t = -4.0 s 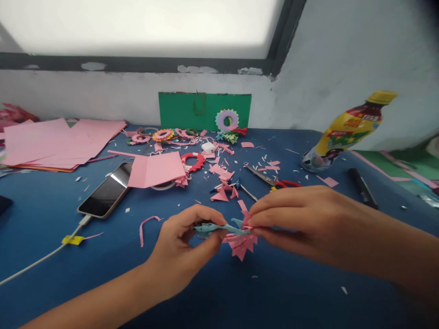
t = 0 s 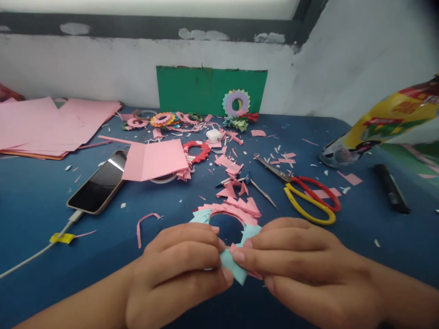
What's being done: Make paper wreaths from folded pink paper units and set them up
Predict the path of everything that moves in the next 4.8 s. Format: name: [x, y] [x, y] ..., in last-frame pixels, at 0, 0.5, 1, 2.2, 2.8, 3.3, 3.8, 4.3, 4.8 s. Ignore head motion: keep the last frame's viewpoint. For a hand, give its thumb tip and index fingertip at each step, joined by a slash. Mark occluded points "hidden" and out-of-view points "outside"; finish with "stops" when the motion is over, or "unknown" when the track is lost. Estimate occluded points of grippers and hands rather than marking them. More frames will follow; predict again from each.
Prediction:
pink and light blue paper wreath: [226, 238] [229, 240] [230, 241] [230, 240] [232, 243] [232, 234] [231, 239] [228, 233] [230, 219]
left hand: [220, 275]/[231, 282] [221, 272]/[231, 276] [219, 276]/[234, 277] [211, 282]/[235, 275] [214, 278]/[237, 280] [218, 260]/[233, 257] [222, 275]/[233, 266] [219, 277]/[230, 283] [211, 229]/[230, 228]

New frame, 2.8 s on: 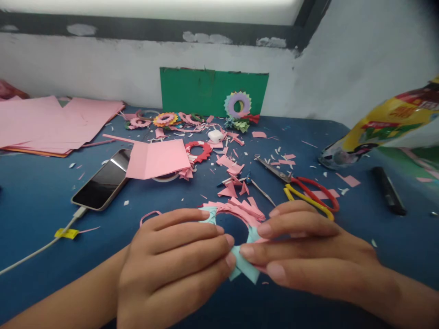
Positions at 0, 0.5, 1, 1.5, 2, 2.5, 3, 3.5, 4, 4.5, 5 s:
pink and light blue paper wreath: [234, 238] [234, 230] [233, 234] [230, 228] [232, 216] [228, 212] [231, 211] [235, 217] [234, 218] [233, 219] [237, 231]
left hand: [218, 268]/[239, 272] [221, 253]/[235, 251] [225, 267]/[234, 260] [222, 268]/[232, 275] [214, 225]/[232, 223] [213, 209]/[218, 185] [218, 207]/[219, 194] [224, 213]/[231, 201] [224, 215]/[236, 206] [221, 218]/[238, 212] [228, 267]/[243, 271]
right hand: [277, 268]/[261, 276] [247, 239]/[245, 241] [250, 256]/[248, 258] [248, 244]/[246, 261] [239, 224]/[226, 212] [237, 209]/[230, 206] [239, 204]/[230, 201] [239, 205]/[233, 207] [235, 208]/[231, 210] [234, 213]/[229, 213] [249, 271]/[239, 256]

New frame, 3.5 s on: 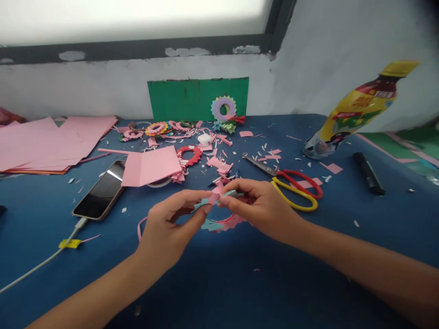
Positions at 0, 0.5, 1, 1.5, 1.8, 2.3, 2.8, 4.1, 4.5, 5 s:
pink and light blue paper wreath: [219, 210] [219, 212] [218, 212] [218, 220] [224, 223] [225, 224] [219, 215] [215, 212] [217, 219] [215, 229]
left hand: [210, 208]/[214, 197] [210, 210]/[219, 201] [208, 213]/[220, 205] [210, 251]/[221, 252] [214, 257]/[222, 257] [218, 261]/[228, 264] [211, 256]/[223, 252] [199, 211]/[207, 201] [205, 212]/[214, 197] [211, 206]/[211, 202]
right hand: [221, 199]/[219, 203] [218, 202]/[217, 205] [218, 207]/[215, 208] [229, 253]/[220, 241] [238, 254]/[232, 256] [251, 258]/[234, 267] [238, 231]/[228, 253] [223, 228]/[218, 202] [226, 199]/[220, 203] [220, 207]/[220, 212]

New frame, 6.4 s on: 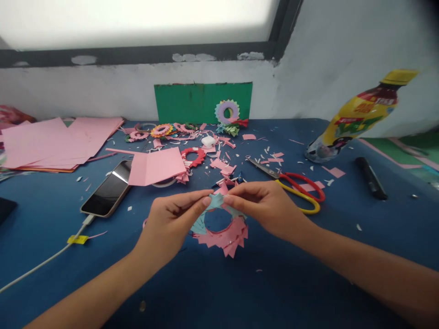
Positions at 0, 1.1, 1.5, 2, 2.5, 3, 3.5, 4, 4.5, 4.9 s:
pink and light blue paper wreath: [219, 222] [227, 224] [228, 224] [225, 216] [226, 216] [223, 220] [226, 210] [232, 223] stops
left hand: [213, 200]/[216, 193] [215, 205]/[220, 199] [217, 203]/[219, 199] [217, 203]/[220, 211] [219, 206]/[223, 209] [218, 206]/[224, 201] [209, 229]/[220, 231] [211, 250]/[224, 251] [211, 252]/[224, 255] [214, 257]/[229, 259]
right hand: [225, 200]/[221, 206] [224, 203]/[222, 208] [224, 203]/[224, 208] [229, 192]/[224, 190] [227, 201]/[223, 199] [225, 202]/[221, 197] [238, 236]/[231, 230] [254, 254]/[233, 262] [253, 248]/[232, 258] [251, 247]/[244, 261]

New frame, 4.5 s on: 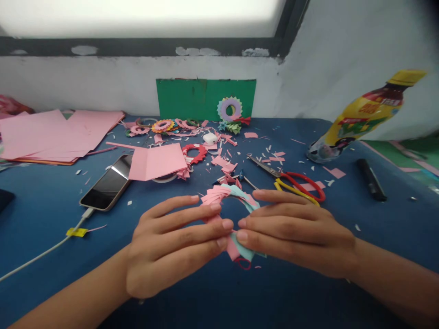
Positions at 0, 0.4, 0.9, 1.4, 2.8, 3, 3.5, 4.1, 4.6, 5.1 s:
pink and light blue paper wreath: [233, 218] [234, 216] [228, 211] [225, 209] [224, 212] [227, 213] [225, 215] [224, 229] [225, 226] [222, 215]
left hand: [213, 246]/[226, 249] [216, 251]/[231, 253] [210, 243]/[228, 245] [206, 209]/[222, 191] [217, 200]/[223, 195] [221, 205]/[225, 202] [220, 209]/[219, 203] [213, 216]/[221, 207] [218, 216]/[222, 213] [213, 207]/[219, 202]
right hand: [256, 243]/[235, 253] [254, 241]/[246, 256] [236, 232]/[226, 241] [236, 201]/[226, 206] [226, 204]/[220, 194] [228, 203]/[226, 196] [227, 210]/[221, 204] [222, 215]/[217, 211] [223, 212]/[221, 211] [226, 204]/[220, 201]

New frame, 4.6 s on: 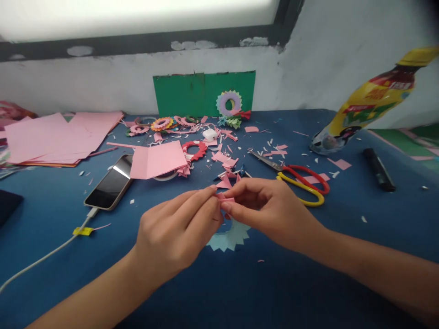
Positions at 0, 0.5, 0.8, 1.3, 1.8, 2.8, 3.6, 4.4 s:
pink and light blue paper wreath: [225, 221] [222, 210] [220, 205] [221, 216] [223, 222] [226, 206] [224, 202] [219, 203]
left hand: [217, 211]/[221, 208] [212, 203]/[218, 198] [212, 198]/[220, 194] [220, 210]/[220, 193] [219, 202]/[222, 196] [206, 237]/[242, 242] [202, 239]/[231, 237] [200, 187]/[206, 183]
right hand: [222, 208]/[221, 206] [225, 199]/[219, 197] [226, 196]/[218, 187] [228, 205]/[222, 186] [227, 204]/[221, 185] [247, 243]/[232, 262] [260, 226]/[253, 248] [230, 193]/[233, 186]

